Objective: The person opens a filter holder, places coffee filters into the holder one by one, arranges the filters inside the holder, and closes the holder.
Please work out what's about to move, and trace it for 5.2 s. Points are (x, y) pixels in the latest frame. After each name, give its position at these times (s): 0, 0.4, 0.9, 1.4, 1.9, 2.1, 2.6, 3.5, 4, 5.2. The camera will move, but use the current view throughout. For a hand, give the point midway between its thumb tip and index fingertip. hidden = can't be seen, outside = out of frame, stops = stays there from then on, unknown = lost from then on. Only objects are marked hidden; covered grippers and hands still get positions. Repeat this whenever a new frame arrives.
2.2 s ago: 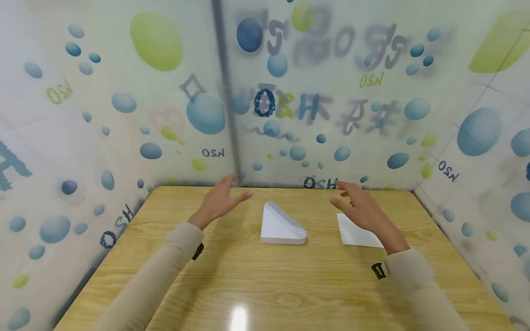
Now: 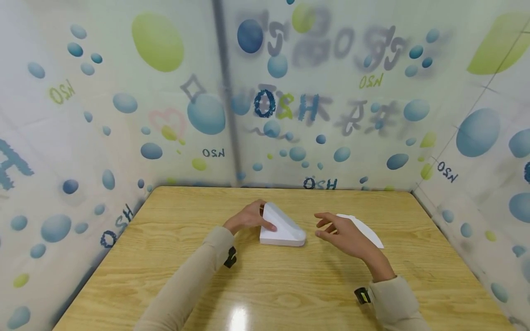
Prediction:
left hand: (268, 216) (268, 214) (267, 213) (265, 210) (263, 210) (262, 210) (263, 217) (263, 224) (264, 226) (269, 227)
right hand: (310, 224) (311, 224) (311, 223) (311, 224) (311, 223) (311, 223) (307, 222) (278, 220) (270, 221) (265, 221)

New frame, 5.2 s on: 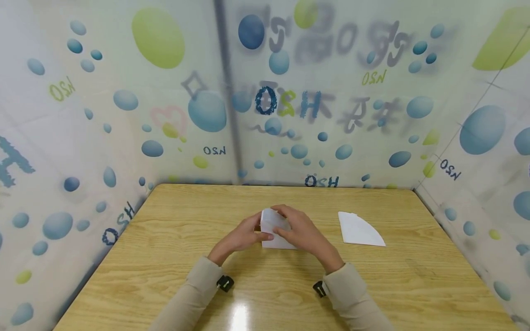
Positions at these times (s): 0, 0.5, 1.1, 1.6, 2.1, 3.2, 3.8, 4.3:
right hand: (267, 219) (267, 220) (268, 219) (269, 219) (270, 218) (275, 216) (278, 216) (280, 214)

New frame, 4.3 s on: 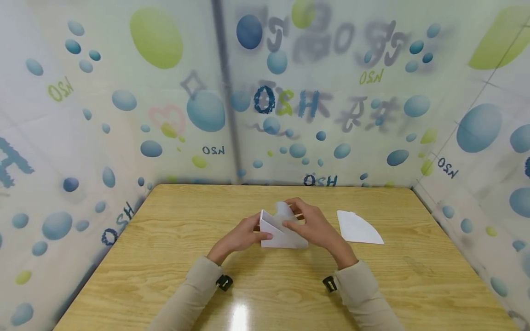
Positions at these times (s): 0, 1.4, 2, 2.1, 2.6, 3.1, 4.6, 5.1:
right hand: (279, 213) (287, 212) (291, 213) (292, 212) (296, 213) (299, 214) (311, 215) (314, 216)

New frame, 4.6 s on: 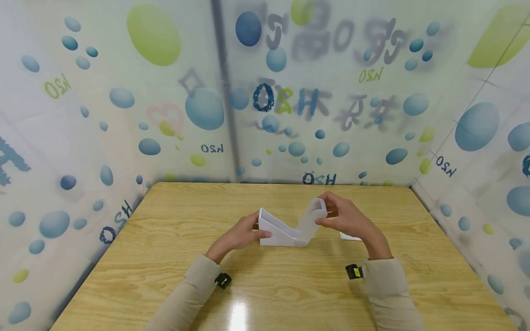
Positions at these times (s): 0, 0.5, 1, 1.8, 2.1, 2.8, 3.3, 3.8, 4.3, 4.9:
white paper coffee filter: (350, 236) (350, 236) (350, 236) (350, 236) (350, 236) (350, 236) (350, 236) (350, 236) (350, 236) (358, 224)
right hand: (310, 213) (313, 214) (315, 215) (322, 217) (323, 217) (326, 220) (327, 220) (332, 215) (365, 211) (364, 227)

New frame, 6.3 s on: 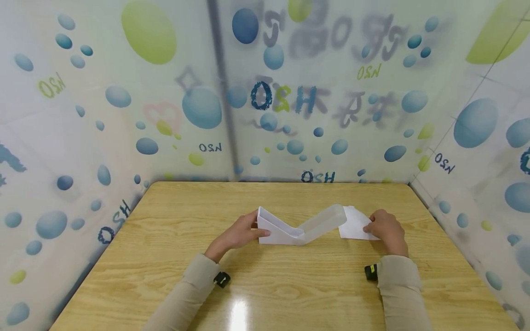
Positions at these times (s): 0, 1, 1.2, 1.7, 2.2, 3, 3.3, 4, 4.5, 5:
white paper coffee filter: (356, 224) (360, 216) (360, 216) (364, 210) (366, 205) (365, 198) (363, 195) (362, 191) (359, 189) (355, 187)
right hand: (365, 227) (373, 219) (373, 218) (375, 215) (376, 209) (375, 203) (373, 202) (372, 199) (368, 195) (366, 194)

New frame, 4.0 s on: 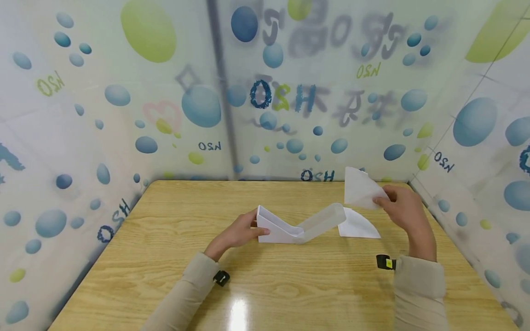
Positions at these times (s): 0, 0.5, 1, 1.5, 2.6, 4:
white paper coffee filter: (361, 189) (358, 187) (354, 186) (350, 185) (342, 184) (327, 188)
right hand: (371, 198) (368, 194) (365, 193) (361, 192) (353, 193) (338, 198)

